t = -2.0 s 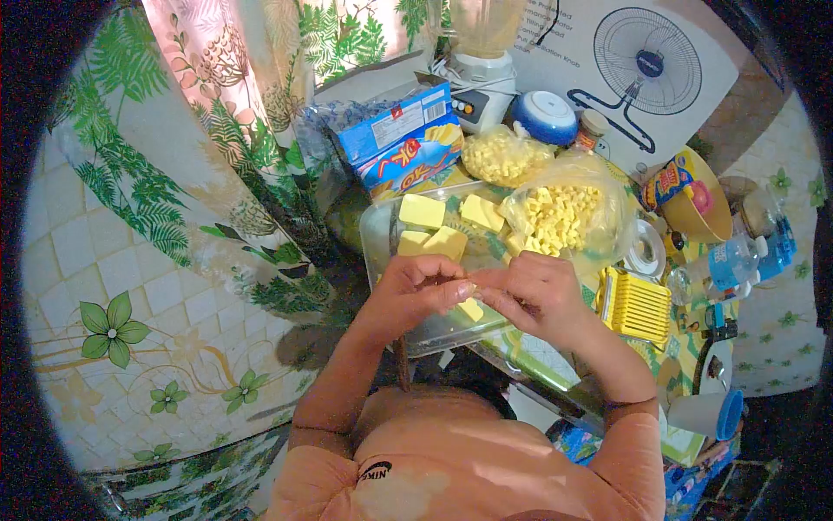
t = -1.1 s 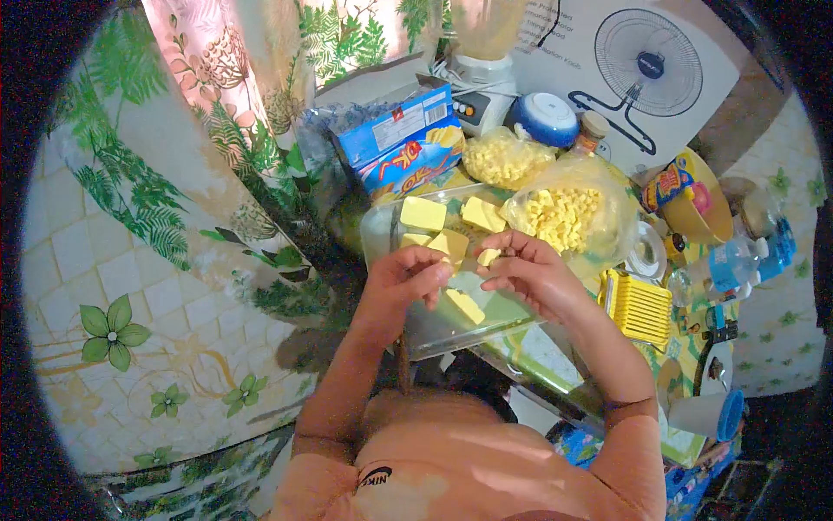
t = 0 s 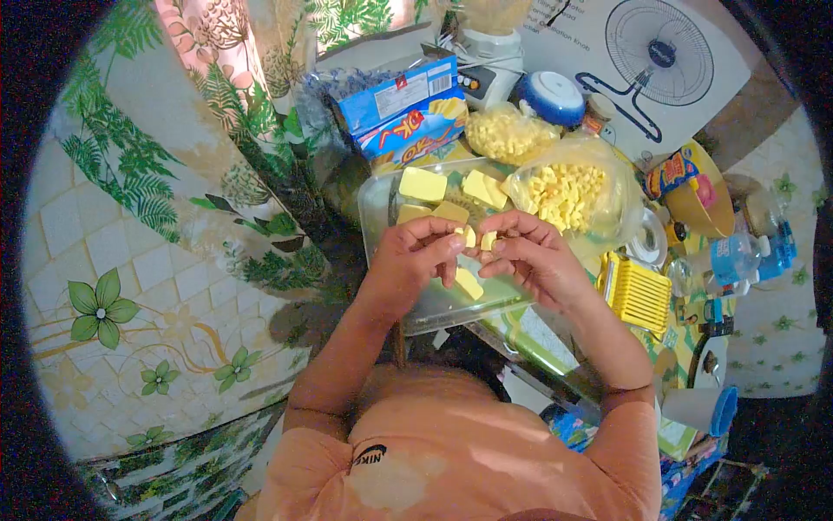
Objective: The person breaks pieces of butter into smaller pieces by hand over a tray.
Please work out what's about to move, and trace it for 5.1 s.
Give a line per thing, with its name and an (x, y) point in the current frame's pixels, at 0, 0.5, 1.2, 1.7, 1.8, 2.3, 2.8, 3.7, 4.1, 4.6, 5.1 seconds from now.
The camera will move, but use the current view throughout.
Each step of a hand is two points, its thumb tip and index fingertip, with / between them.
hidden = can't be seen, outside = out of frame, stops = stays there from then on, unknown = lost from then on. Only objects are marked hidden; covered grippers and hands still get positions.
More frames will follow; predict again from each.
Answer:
small butter chunk: (484, 240) (482, 241) (482, 248) (547, 195) (569, 178) (592, 182) hidden hidden hidden hidden hidden
left hand: (459, 240)/(465, 236) (463, 247)/(471, 249) (463, 244)/(474, 257) (453, 235)/(466, 240) (451, 237)/(462, 236) (436, 234)/(446, 230) (437, 240)/(452, 228) (446, 243)/(459, 237) (447, 245)/(458, 243) (451, 250)/(463, 248) (505, 234)/(502, 217)
right hand: (499, 244)/(487, 225) (481, 257)/(483, 233) (482, 262)/(475, 241) (537, 207)/(533, 189) (563, 187)/(562, 171) (576, 180)/(578, 171) (579, 174)/(575, 167) (574, 172)/(563, 168) (551, 202)/(555, 193) (554, 188)/(557, 188) (532, 209)/(518, 215)

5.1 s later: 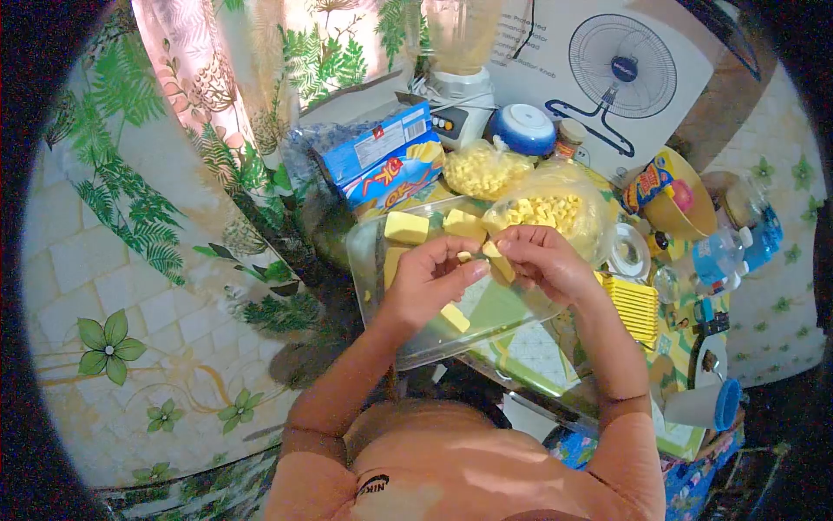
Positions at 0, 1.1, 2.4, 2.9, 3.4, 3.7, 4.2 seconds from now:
small clump of butter strips: (491, 249) hidden (478, 283) (469, 274) stops
left hand: (481, 269)/(478, 253) (448, 265)/(454, 263) (463, 284)/(481, 282) (454, 283)/(463, 263) (462, 292)/(465, 270) stops
right hand: (503, 242)/(493, 250) (549, 217)/(549, 203) (496, 285)/(493, 271) (484, 281)/(480, 274) (476, 284)/(477, 275) (478, 284)/(483, 271) (474, 285)/(480, 258)

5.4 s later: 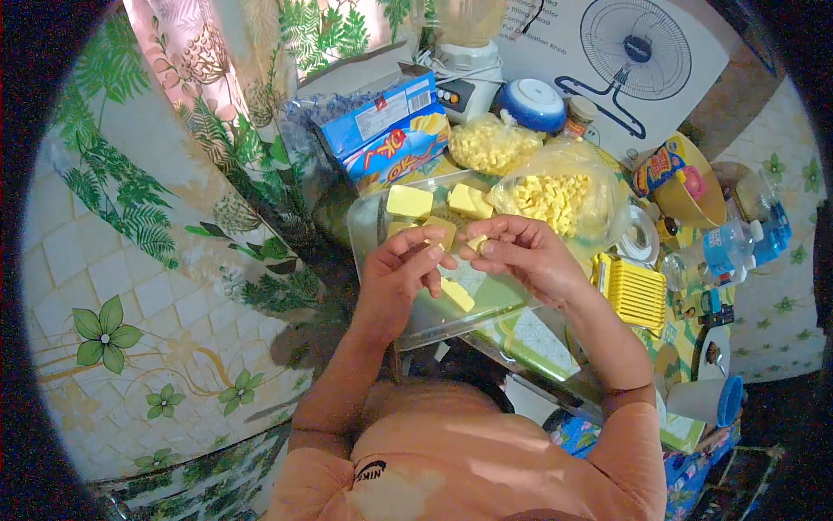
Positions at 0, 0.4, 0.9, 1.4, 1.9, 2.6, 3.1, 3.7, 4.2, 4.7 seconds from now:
small clump of butter strips: (476, 244) (473, 247) (468, 259) (464, 258) (465, 247) (464, 263) (459, 258) (462, 253) (460, 260) (458, 268)
left hand: (434, 251)/(441, 237) (446, 259)/(447, 243) (459, 268)/(456, 252) (449, 260)/(450, 241) (442, 259)/(449, 248) (454, 268)/(453, 253) (458, 276)/(453, 254) (450, 268)/(451, 252) (427, 267)/(431, 248) (453, 272)/(461, 265)
right hand: (486, 250)/(472, 233) (481, 257)/(470, 238) (477, 268)/(467, 251) (479, 264)/(470, 246) (486, 250)/(471, 239) (475, 268)/(466, 253) (475, 265)/(473, 252) (482, 250)/(475, 240) (568, 190)/(562, 174) (486, 276)/(479, 247)

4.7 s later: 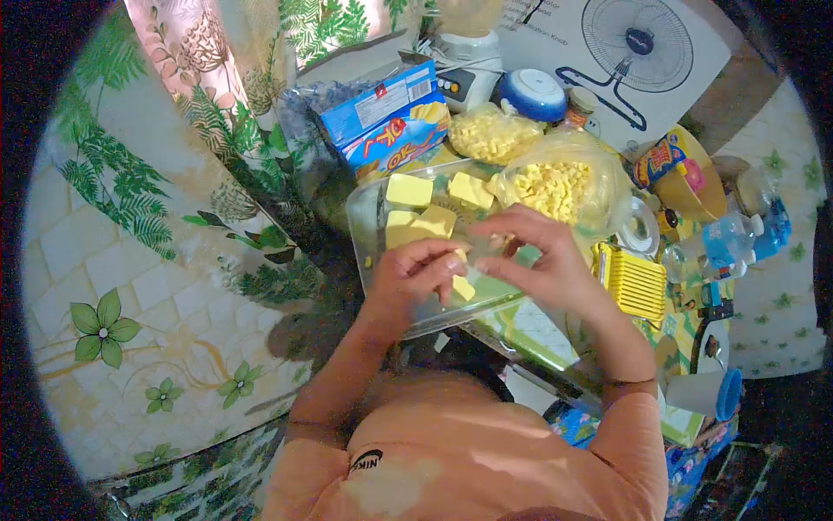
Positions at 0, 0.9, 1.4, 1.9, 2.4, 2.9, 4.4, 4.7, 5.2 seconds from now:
left hand: (455, 259)/(463, 252) (446, 258)/(451, 234) (453, 257)/(459, 238) (453, 264)/(459, 245) (453, 262)/(451, 233) (445, 251)/(462, 234) (445, 245)/(459, 256) (443, 242)/(460, 252) (447, 258)/(466, 266)
right hand: (488, 263)/(481, 234) (478, 257)/(472, 247) (477, 258)/(478, 241) (483, 263)/(477, 248) (477, 271)/(472, 249) (478, 267)/(478, 244) (466, 257)/(458, 234) (466, 262)/(460, 235) (469, 282)/(465, 252)

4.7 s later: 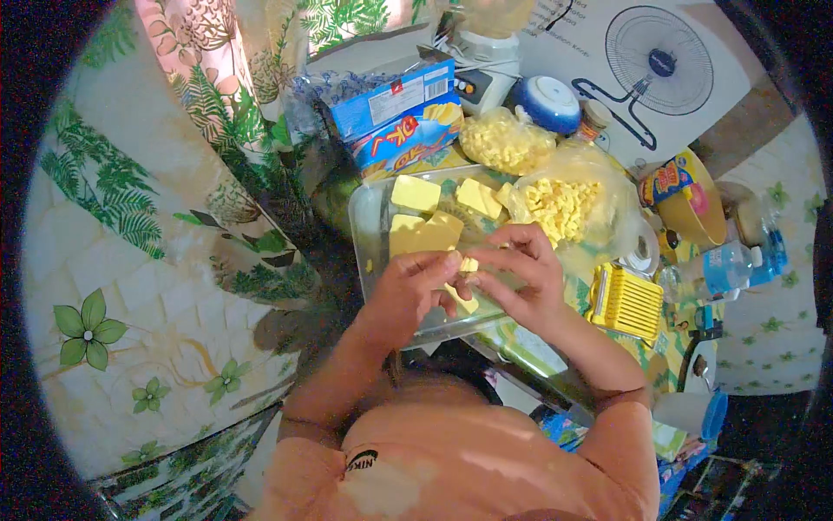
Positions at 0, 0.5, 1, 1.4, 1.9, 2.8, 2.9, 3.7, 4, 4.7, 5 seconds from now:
long butter slab: (463, 300) (463, 300) (463, 300) (463, 300) (463, 300) (463, 300) (463, 300) (463, 300) (463, 300) (455, 287) (466, 269)
small clump of butter strips: (469, 264) (475, 283) (477, 286) (475, 282) (473, 284) hidden hidden hidden hidden hidden hidden
left hand: (458, 259)/(473, 268) (462, 277)/(480, 285) (465, 275)/(484, 285) (465, 273)/(481, 284) (466, 285)/(475, 287) (469, 293)/(468, 298) (473, 295)/(472, 300) (386, 260)/(397, 249) (385, 257)/(397, 250) (396, 256)/(405, 249) (443, 282)/(438, 250)
right hand: (479, 280)/(476, 253) (482, 302)/(482, 273) (483, 305)/(486, 273) (480, 297)/(480, 270) (477, 300)/(479, 268) (482, 303)/(480, 279) (484, 301)/(483, 281) (577, 203)/(577, 184) (589, 198)/(588, 180) (467, 298)/(462, 269) (481, 266)/(462, 252)

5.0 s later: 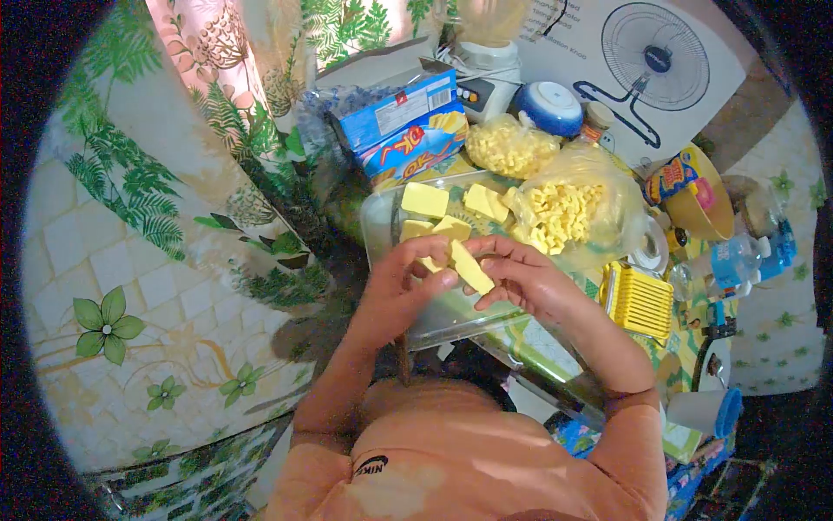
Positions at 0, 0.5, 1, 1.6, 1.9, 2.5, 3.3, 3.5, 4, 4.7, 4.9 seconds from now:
long butter slab: (470, 267) (464, 273) (466, 277) (465, 272) (466, 271) (466, 284) (465, 277) (461, 271) (461, 267) (453, 268) (463, 272)
left hand: (449, 280)/(444, 250) (461, 288)/(455, 267) (460, 290)/(460, 275) (462, 294)/(464, 265) (462, 293)/(466, 264) (459, 295)/(462, 282) (463, 295)/(466, 271) (462, 298)/(463, 268) (456, 295)/(454, 248) (447, 273)/(454, 269) (464, 280)/(464, 284)
right hand: (485, 265)/(467, 252) (478, 285)/(470, 251) (481, 283)/(478, 241) (479, 289)/(476, 241) (481, 286)/(476, 243) (477, 291)/(472, 253) (478, 289)/(474, 247) (475, 299)/(469, 240) (476, 289)/(470, 243) stops

